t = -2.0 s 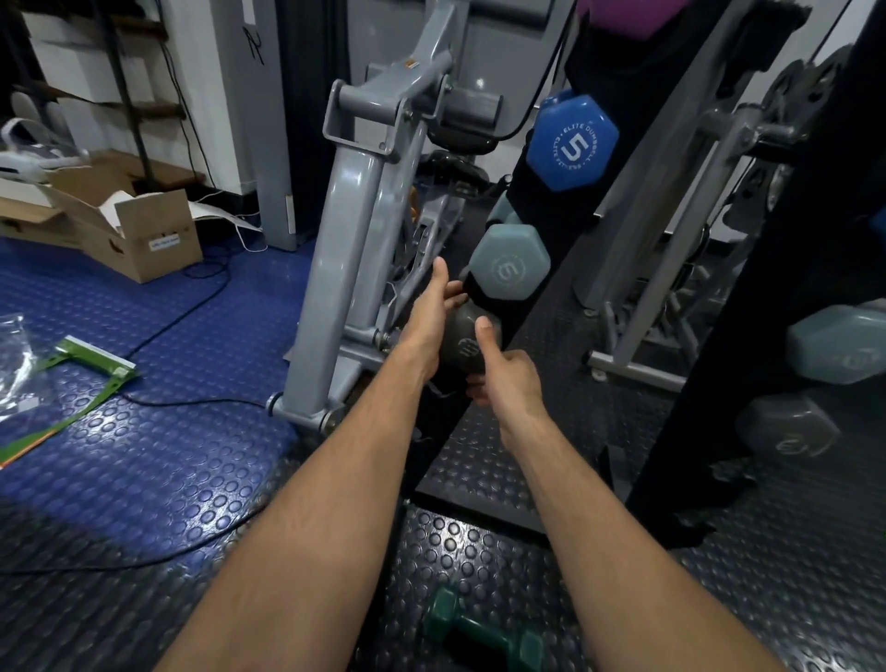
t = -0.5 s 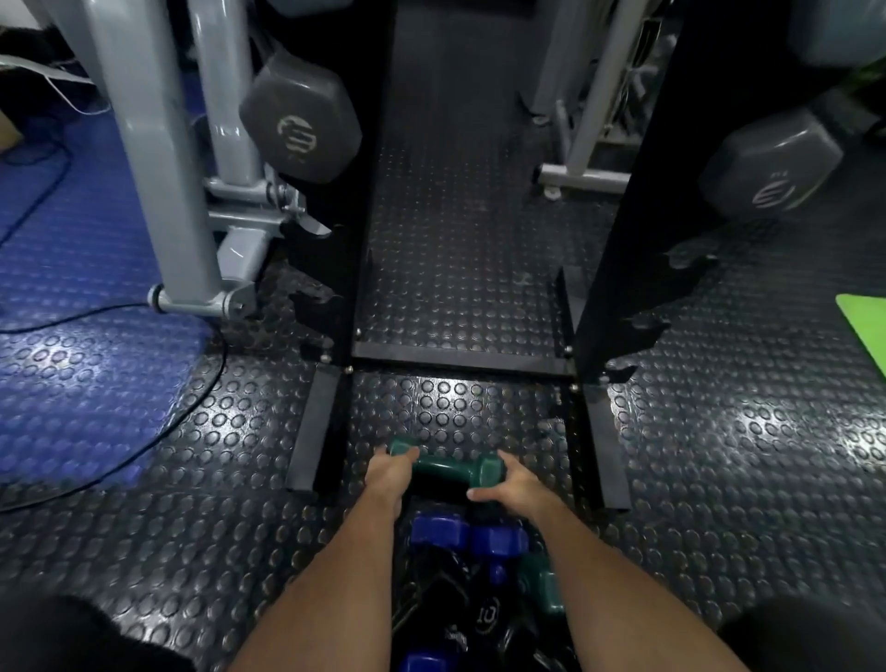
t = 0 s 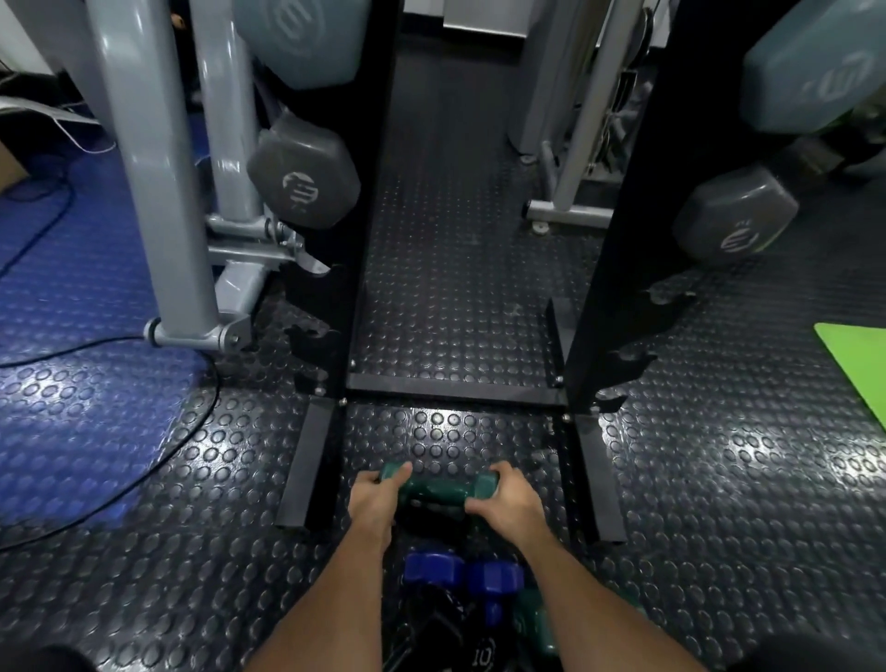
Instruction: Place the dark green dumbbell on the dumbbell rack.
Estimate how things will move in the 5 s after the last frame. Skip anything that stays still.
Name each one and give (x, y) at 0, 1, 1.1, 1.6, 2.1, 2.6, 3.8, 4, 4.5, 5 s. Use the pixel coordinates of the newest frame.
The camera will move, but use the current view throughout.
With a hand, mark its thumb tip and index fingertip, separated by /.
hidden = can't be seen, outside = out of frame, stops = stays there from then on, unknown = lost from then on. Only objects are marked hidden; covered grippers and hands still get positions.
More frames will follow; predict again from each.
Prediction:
dark green dumbbell: (440, 489) (717, 428) (752, 422) (836, 317) (765, 292) (735, 291) (736, 301) (724, 299) (700, 298) (675, 307)
left hand: (412, 468)/(393, 478) (651, 383)/(630, 391) (682, 366)/(664, 376) (714, 305)/(743, 322) (626, 285)/(613, 289) (659, 304)/(661, 332) (752, 310)/(717, 324) (728, 289)/(725, 303) (675, 286)/(723, 297) (642, 318)/(694, 330)
right hand: (461, 507)/(488, 470) (758, 480)/(738, 424) (774, 481)/(773, 420) (776, 397)/(822, 324) (710, 332)/(749, 262) (696, 323)/(728, 256) (718, 285)/(714, 296) (714, 264)/(718, 266) (703, 258)/(713, 252) (683, 267)/(694, 260)

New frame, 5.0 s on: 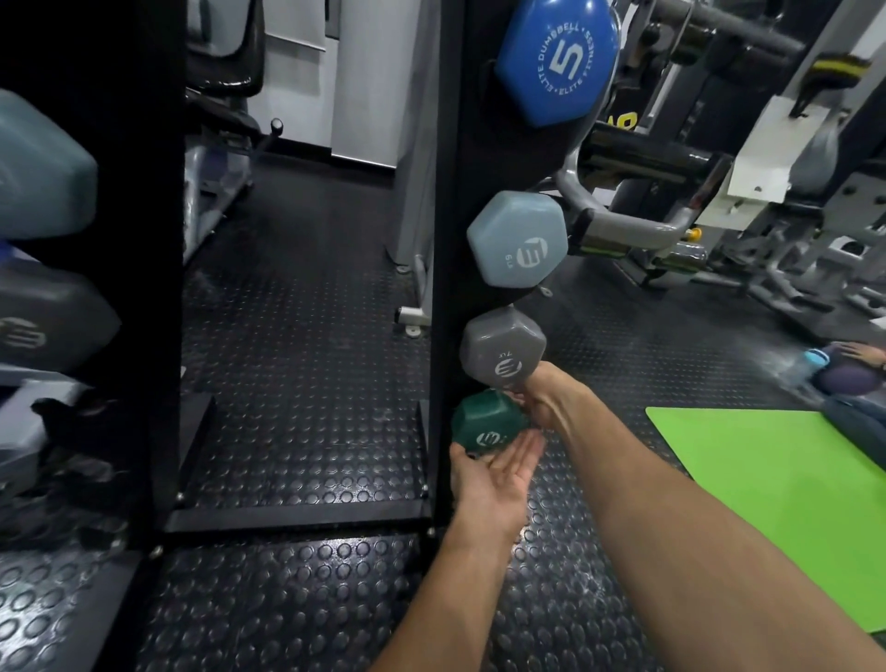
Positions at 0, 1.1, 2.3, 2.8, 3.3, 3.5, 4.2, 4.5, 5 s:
dark green dumbbell: outside outside outside outside outside outside outside (19, 419) (55, 422)
left hand: (464, 432)/(513, 440) outside (372, 622)/(380, 633) (84, 576)/(135, 577) outside outside outside/(35, 330) outside/(28, 338) outside/(10, 389)
right hand: (498, 381)/(502, 376) (505, 665)/(499, 668) (453, 531)/(452, 563) outside/(147, 650) outside outside (46, 394)/(34, 425) (116, 428)/(95, 446) (83, 422)/(94, 437)

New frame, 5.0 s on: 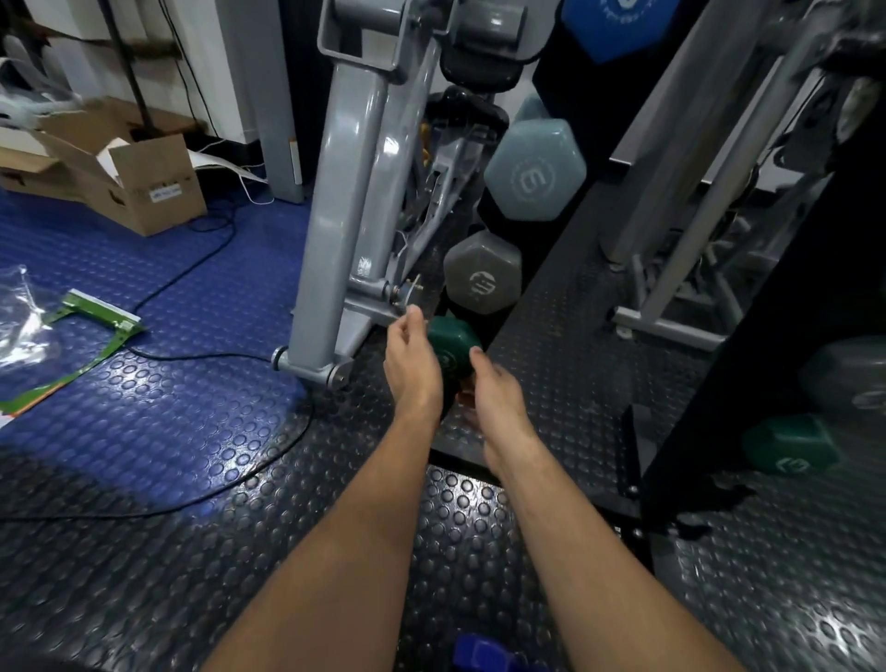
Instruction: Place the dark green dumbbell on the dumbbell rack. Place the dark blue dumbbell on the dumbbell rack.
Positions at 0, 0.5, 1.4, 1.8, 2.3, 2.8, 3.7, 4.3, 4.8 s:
dark blue dumbbell: outside outside outside outside outside outside (639, 622) (731, 616) (781, 622)
black dumbbell: hidden outside outside outside outside (441, 631) stops
left hand: (411, 309)/(423, 317) (505, 525)/(488, 545) outside (479, 650)/(452, 663) (441, 594)/(412, 599) (502, 585)/(505, 593) (560, 566)/(552, 597) (713, 596)/(708, 600) (777, 610)/(758, 595)
right hand: (472, 352)/(462, 363) (516, 511)/(511, 527) outside outside (609, 658)/(621, 664) outside (604, 599)/(626, 556) (732, 571)/(735, 609) (752, 572)/(734, 589)

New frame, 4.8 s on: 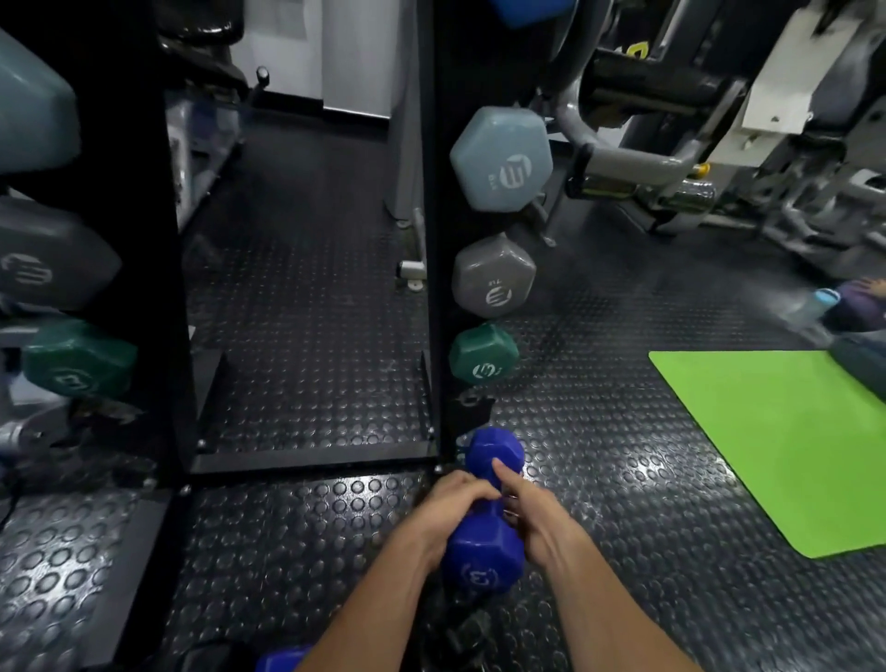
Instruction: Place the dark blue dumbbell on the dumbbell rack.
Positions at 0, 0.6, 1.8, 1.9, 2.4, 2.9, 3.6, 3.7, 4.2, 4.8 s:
dark blue dumbbell: (487, 513) (510, 425) (476, 413) stops
dark blue dumbbell: (284, 660) (284, 660) (284, 660) (284, 660) (284, 660) (284, 660) outside outside (240, 576) outside
left hand: (500, 499)/(491, 491) (510, 441)/(499, 458) (465, 431)/(499, 442) (452, 420)/(492, 435) (389, 459)/(404, 478) (256, 643)/(246, 655) outside outside (259, 543)/(264, 541) (33, 463)/(47, 477)
right hand: (484, 474)/(479, 493) (513, 392)/(510, 410) (525, 338)/(484, 353) (521, 337)/(483, 352) (512, 427)/(497, 446) (316, 596)/(318, 604) (296, 619)/(307, 660) (305, 614)/(314, 655) (308, 481)/(301, 501) (79, 517)/(133, 503)

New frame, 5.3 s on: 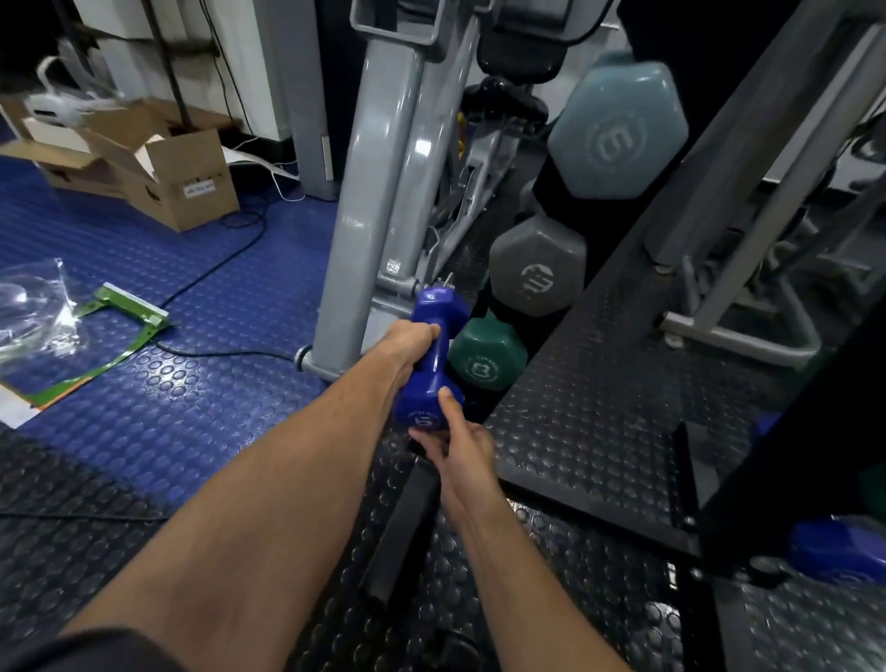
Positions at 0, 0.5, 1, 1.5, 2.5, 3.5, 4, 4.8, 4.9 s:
dark blue dumbbell: (432, 360) (442, 394) (451, 411) stops
black dumbbell: hidden hidden hidden hidden outside outside (866, 597) (786, 583) (781, 584)
left hand: (436, 332)/(437, 342) (430, 323)/(443, 338) (416, 373)/(436, 401) (452, 508)/(459, 523) outside outside (878, 628)/(840, 616) (757, 569)/(800, 576) (744, 563)/(789, 570)
right hand: (438, 396)/(432, 410) (465, 426)/(430, 437) (494, 444)/(469, 456) (493, 525)/(486, 549) outside (877, 618)/(878, 631) (852, 561)/(851, 572) (848, 527)/(814, 542) (871, 524)/(799, 535)

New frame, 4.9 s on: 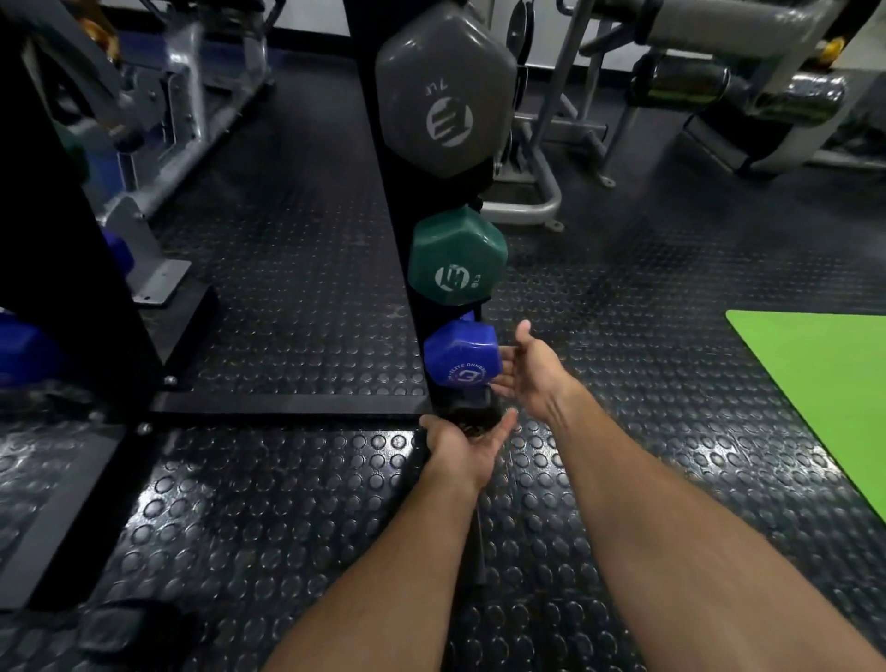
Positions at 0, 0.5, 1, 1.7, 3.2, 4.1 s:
black dumbbell: (127, 635) (127, 635) outside outside (5, 375) (49, 402)
left hand: (431, 401)/(476, 392) (376, 430)/(400, 454) (195, 496)/(197, 509) (85, 584)/(107, 653) outside/(59, 331) outside/(52, 311)
right hand: (525, 323)/(484, 357) (524, 397)/(505, 421) (266, 532)/(268, 553) (146, 585)/(162, 631) outside/(8, 427) (61, 401)/(57, 416)

